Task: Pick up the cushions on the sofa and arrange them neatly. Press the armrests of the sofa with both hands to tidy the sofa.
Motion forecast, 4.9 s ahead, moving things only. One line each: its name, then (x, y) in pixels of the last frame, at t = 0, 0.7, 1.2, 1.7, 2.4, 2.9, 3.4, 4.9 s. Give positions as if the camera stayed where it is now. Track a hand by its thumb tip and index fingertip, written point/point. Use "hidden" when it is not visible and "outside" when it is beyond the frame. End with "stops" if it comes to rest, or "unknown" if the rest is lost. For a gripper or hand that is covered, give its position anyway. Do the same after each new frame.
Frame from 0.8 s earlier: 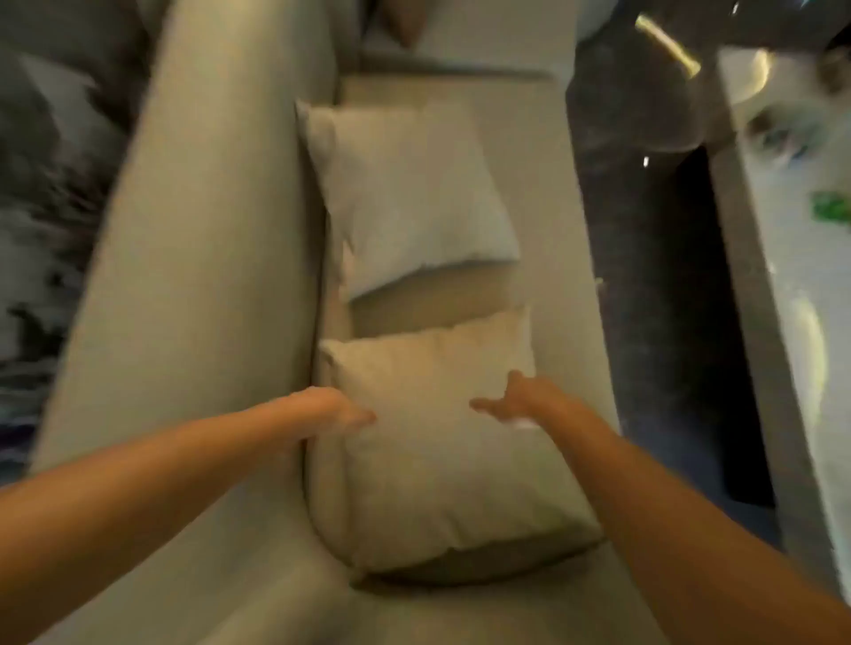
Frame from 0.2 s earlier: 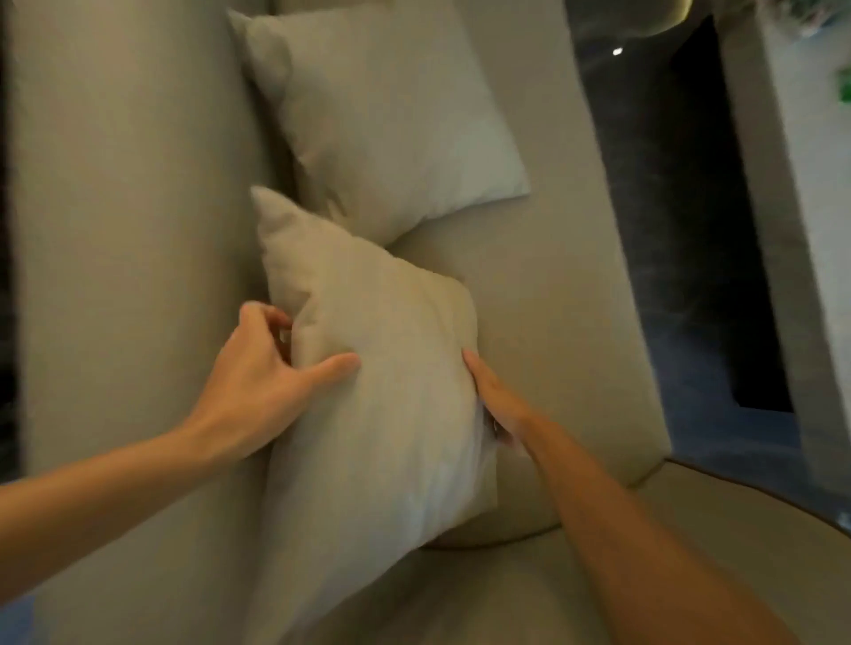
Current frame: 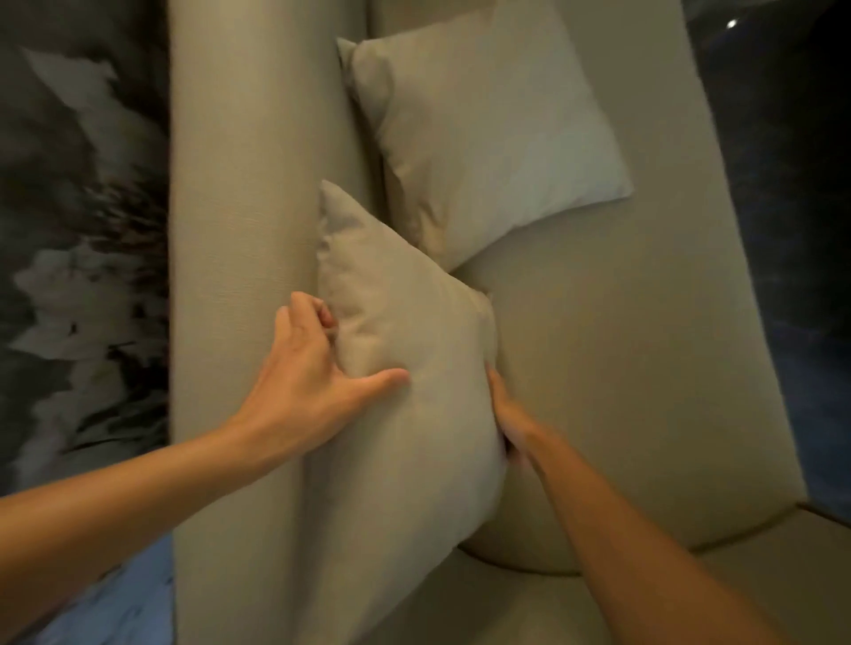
light beige square cushion: (399, 419) (396, 338) stops
light beige square cushion: (485, 126) (480, 136) (427, 64) (385, 31) stops
left hand: (407, 376)/(332, 328) (449, 154)/(402, 131) outside (285, 143)/(281, 86) outside/(278, 635) outside outside outside
right hand: (484, 358)/(471, 382) (506, 150)/(545, 116) (478, 65)/(472, 109) (338, 119)/(335, 110) outside outside outside outside

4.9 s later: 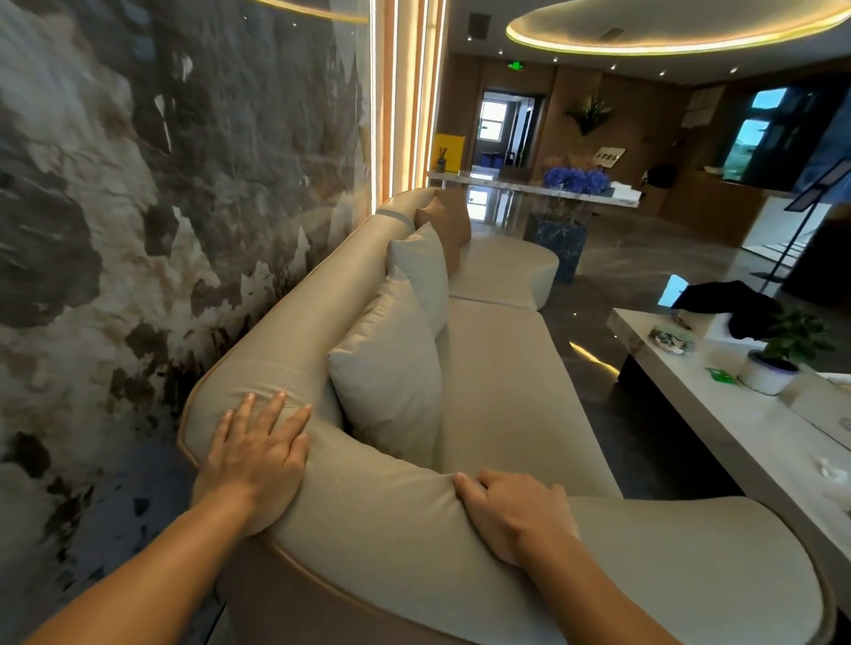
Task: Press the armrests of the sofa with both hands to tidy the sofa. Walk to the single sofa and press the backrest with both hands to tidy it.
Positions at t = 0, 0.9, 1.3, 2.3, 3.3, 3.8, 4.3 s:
left hand: (302, 426)/(307, 395) (363, 579)/(353, 543) unknown
right hand: (461, 468)/(472, 493) outside/(520, 636) unknown

